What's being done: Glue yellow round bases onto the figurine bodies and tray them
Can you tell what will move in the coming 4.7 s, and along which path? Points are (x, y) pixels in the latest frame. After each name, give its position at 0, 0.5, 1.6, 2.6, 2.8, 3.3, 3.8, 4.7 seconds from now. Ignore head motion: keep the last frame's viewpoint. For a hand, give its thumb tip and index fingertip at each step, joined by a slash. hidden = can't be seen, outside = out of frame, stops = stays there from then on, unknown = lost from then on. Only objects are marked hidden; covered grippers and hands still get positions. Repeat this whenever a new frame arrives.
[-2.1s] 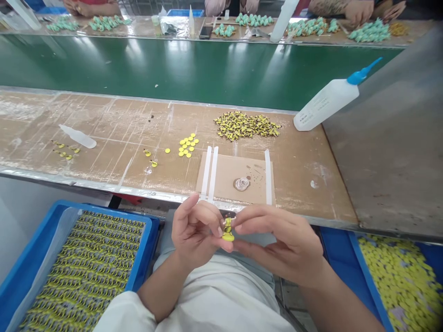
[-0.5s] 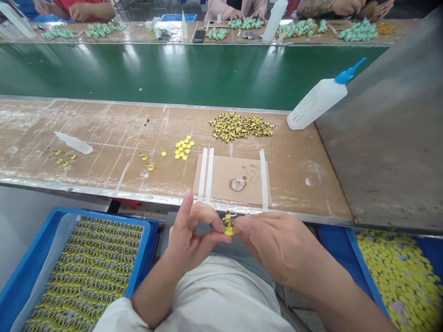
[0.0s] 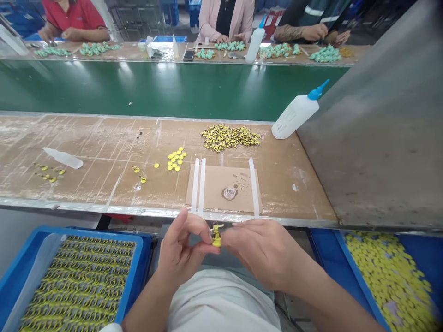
yellow and black figurine with round base: (217, 236) (221, 247) (223, 241) (222, 236) (221, 235) (222, 235) (223, 242) (203, 227)
left hand: (219, 251)/(184, 209) (223, 255)/(197, 202) (213, 249)/(191, 215) (218, 244)/(203, 222) (220, 241)/(212, 221) (219, 239)/(215, 219) (226, 250)/(217, 225) (206, 235)/(201, 224)
right hand: (234, 243)/(225, 251) (223, 245)/(220, 237) (222, 248)/(220, 227) (236, 239)/(233, 247) (234, 236)/(230, 242) (234, 235)/(231, 244) (225, 236)/(222, 227) (208, 227)/(211, 223)

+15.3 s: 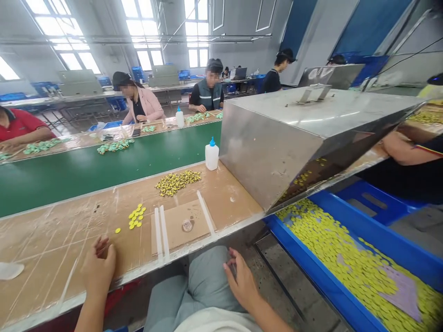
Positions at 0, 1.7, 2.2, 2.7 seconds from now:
yellow round base: (118, 230) hidden hidden (204, 282)
right hand: (228, 264)/(230, 251) (183, 197)/(182, 194) (179, 198)/(180, 197) (178, 195)/(180, 195)

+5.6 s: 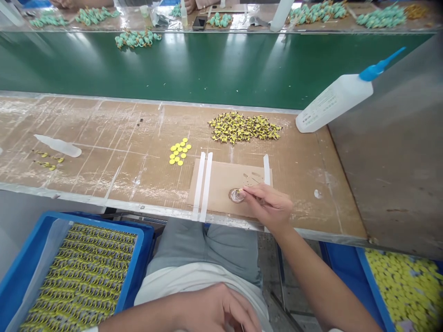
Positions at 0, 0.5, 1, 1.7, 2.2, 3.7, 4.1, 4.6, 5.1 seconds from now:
yellow round base: hidden (236, 284) (224, 261) (220, 255) (220, 218) (224, 225) stops
yellow and black figurine body: (240, 191) (240, 192) (240, 191) (238, 192) (254, 204) (228, 224) (227, 225) (226, 225) (224, 220)
left hand: outside (234, 298)/(238, 280) (223, 271)/(224, 257) (219, 263)/(221, 252) (217, 218)/(221, 209) (220, 221)/(230, 214) (220, 223)/(231, 218) (220, 222)/(228, 220) (219, 220)/(226, 223)
right hand: (245, 192)/(244, 192) (244, 194)/(242, 192) (248, 193)/(243, 190) (244, 194)/(240, 190) (260, 204)/(262, 199) (239, 226)/(239, 227) (239, 228)/(239, 230) (235, 227)/(234, 230) (228, 220)/(227, 219)

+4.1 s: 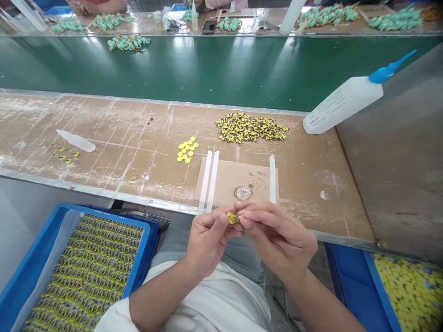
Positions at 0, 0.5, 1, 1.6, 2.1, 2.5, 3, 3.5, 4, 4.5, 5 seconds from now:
yellow round base: (230, 219) (230, 218) (231, 217) (231, 220) (234, 225) (229, 244) (235, 266) (232, 272) stops
yellow and black figurine body: (234, 217) (233, 217) (231, 212) (232, 215) (235, 220) (234, 239) (237, 256) (230, 259) (231, 259) (229, 254) (232, 254)
left hand: (227, 215)/(237, 211) (227, 214)/(234, 213) (226, 212)/(232, 216) (227, 212)/(232, 217) (228, 217)/(234, 224) (225, 243)/(224, 230) (239, 269)/(217, 243) (228, 271)/(215, 258) (228, 277)/(200, 227) (233, 274)/(194, 228) (235, 282)/(202, 215)
right hand: (245, 220)/(246, 219) (242, 219)/(241, 219) (235, 212)/(234, 210) (236, 217)/(238, 211) (241, 223)/(242, 213) (243, 246)/(242, 234) (242, 259)/(242, 243) (231, 272)/(230, 246) (232, 267)/(232, 245) (237, 283)/(241, 276) (245, 273)/(241, 278)

